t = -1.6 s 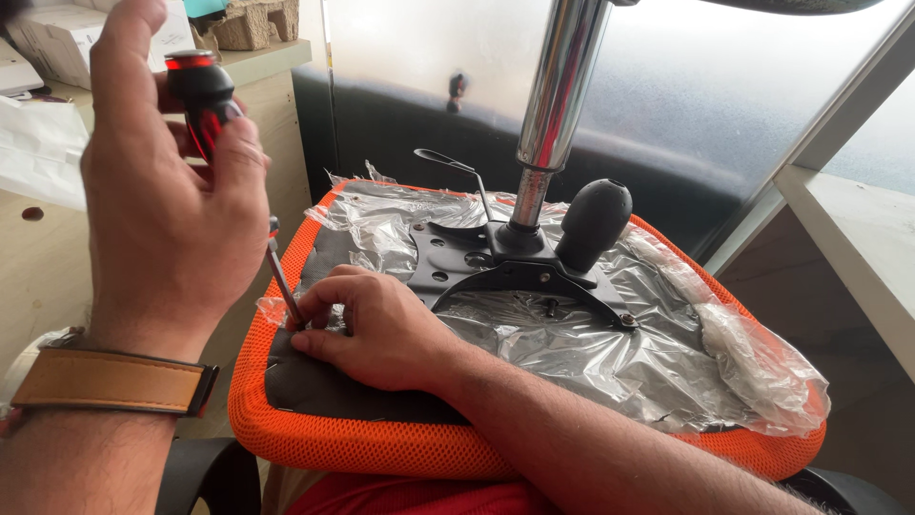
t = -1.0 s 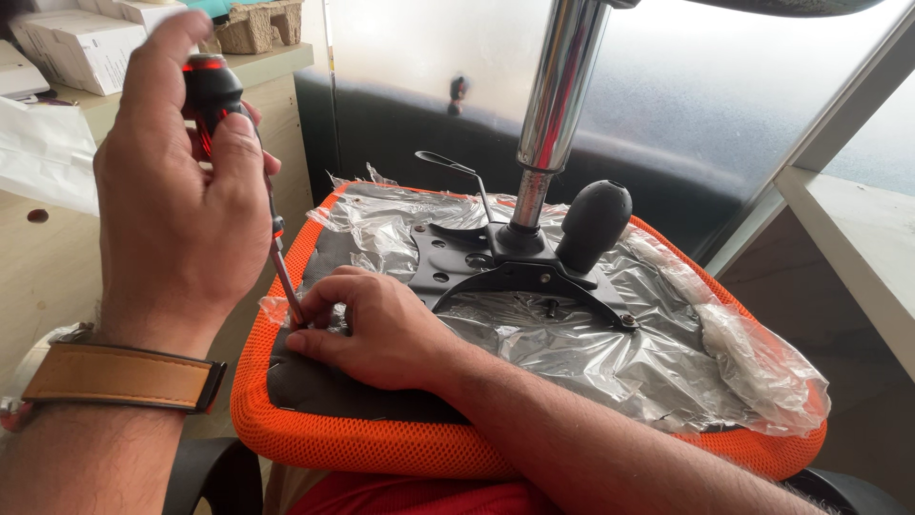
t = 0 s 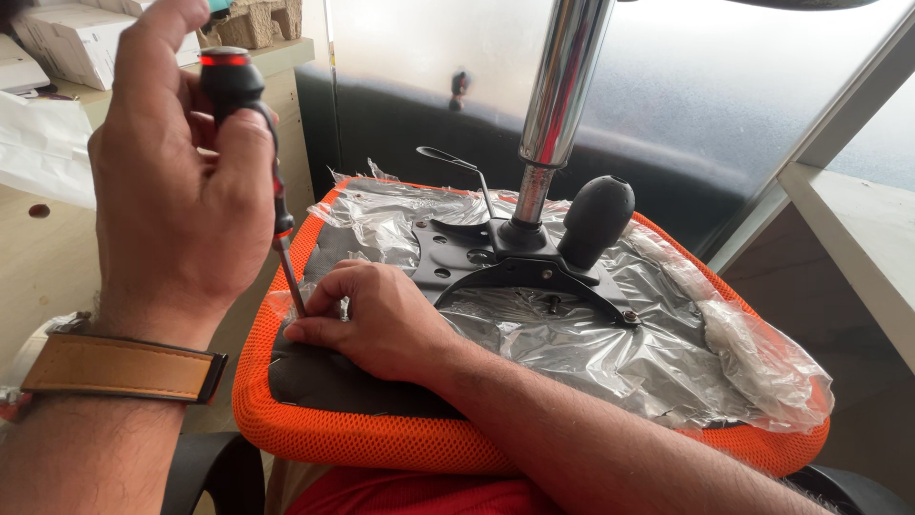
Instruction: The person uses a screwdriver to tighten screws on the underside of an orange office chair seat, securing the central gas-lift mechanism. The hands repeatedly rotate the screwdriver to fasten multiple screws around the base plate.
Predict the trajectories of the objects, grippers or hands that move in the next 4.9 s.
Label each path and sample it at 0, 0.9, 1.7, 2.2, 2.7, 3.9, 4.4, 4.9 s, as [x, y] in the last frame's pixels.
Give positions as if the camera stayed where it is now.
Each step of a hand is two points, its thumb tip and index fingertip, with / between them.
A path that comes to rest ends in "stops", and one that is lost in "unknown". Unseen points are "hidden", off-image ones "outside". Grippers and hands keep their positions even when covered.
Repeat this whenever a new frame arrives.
left hand: [242, 123]/[217, 38] [288, 114]/[252, 26] [300, 121]/[263, 40] [277, 99]/[223, 45] [304, 102]/[268, 54] [273, 97]/[283, 55] [274, 85]/[297, 41] [252, 78]/[265, 38]
right hand: [294, 336]/[313, 324] [300, 329]/[298, 314] [289, 334]/[314, 324] stops

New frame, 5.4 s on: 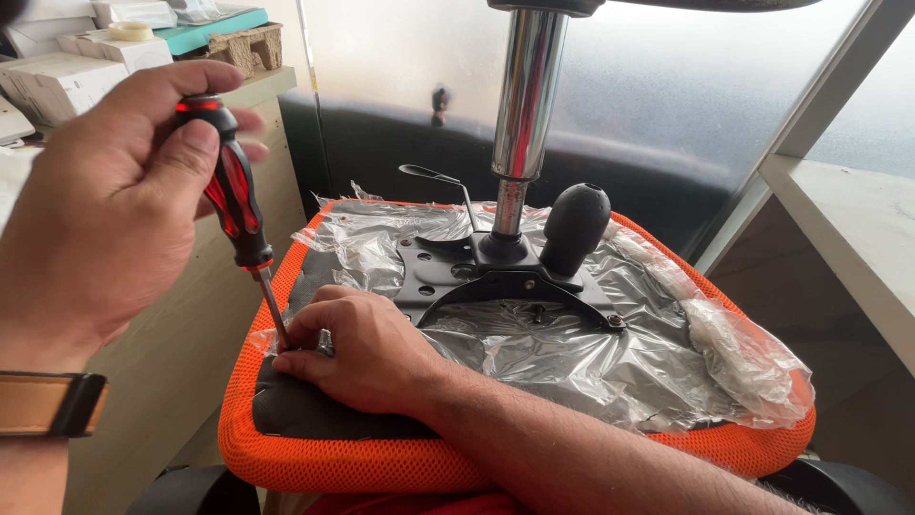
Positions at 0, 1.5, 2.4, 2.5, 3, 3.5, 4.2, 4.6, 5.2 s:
left hand: [230, 122]/[239, 87] [232, 142]/[235, 95] [285, 155]/[225, 118] [258, 139]/[234, 103] [261, 138]/[237, 97] [268, 146]/[232, 98] [232, 123]/[235, 89] [197, 110]/[215, 98] [267, 153]/[259, 81]

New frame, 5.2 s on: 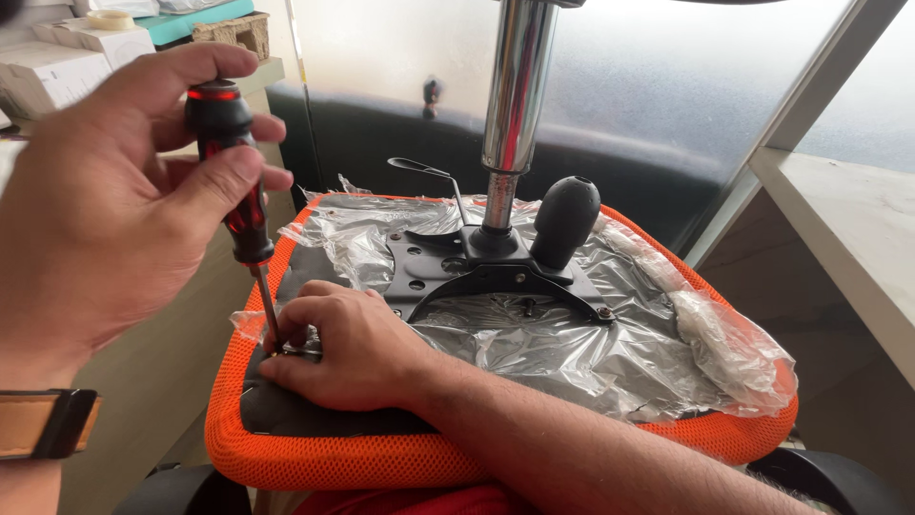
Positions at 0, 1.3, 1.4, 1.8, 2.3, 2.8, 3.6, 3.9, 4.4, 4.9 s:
red and black screwdriver: [246, 222] [230, 225] [214, 226] [206, 222] [207, 224] [224, 224] [402, 321] [402, 338] [296, 226] [267, 226]
left hand: [261, 146]/[253, 71] [269, 165]/[214, 123] [246, 155]/[162, 115] [204, 128]/[140, 66] [252, 151]/[164, 88] [275, 142]/[204, 119] [440, 287]/[438, 291] [470, 394]/[473, 322] [337, 203]/[312, 172] [286, 161]/[242, 136]
right hand: [269, 373]/[284, 353] [278, 369]/[285, 354] [269, 374]/[288, 352] [282, 362]/[279, 356] [279, 366]/[286, 353] [267, 368]/[297, 346] [281, 359]/[277, 342] [282, 364]/[277, 342] [288, 369]/[284, 337] [277, 367]/[280, 339]

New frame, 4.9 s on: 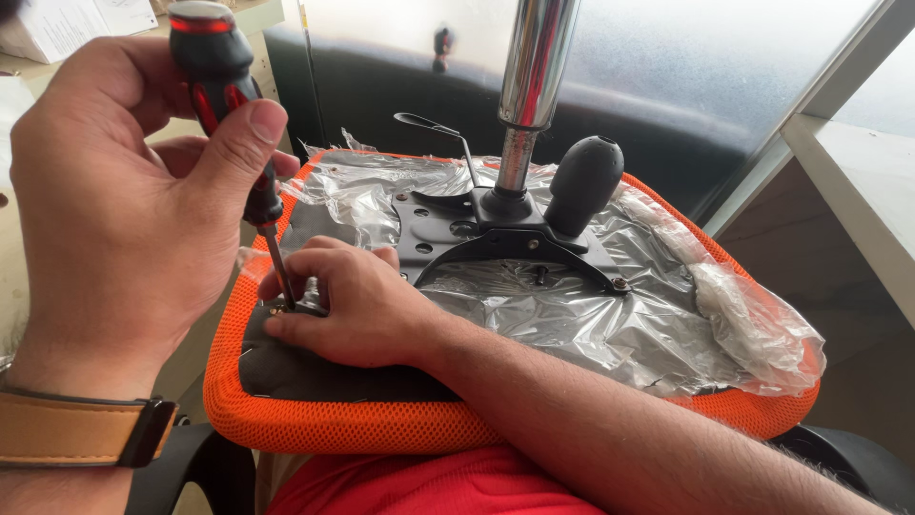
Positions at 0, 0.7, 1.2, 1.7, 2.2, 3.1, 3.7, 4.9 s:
red and black screwdriver: [253, 175] [212, 155] [223, 160] [215, 160] [184, 163] [222, 157] [231, 165] [156, 174]
left hand: [271, 98]/[220, 68] [220, 62]/[180, 47] [236, 87]/[174, 44] [211, 70]/[187, 45] [250, 99]/[161, 66] [179, 44]/[183, 63] [227, 83]/[192, 56] [197, 83]/[138, 76]

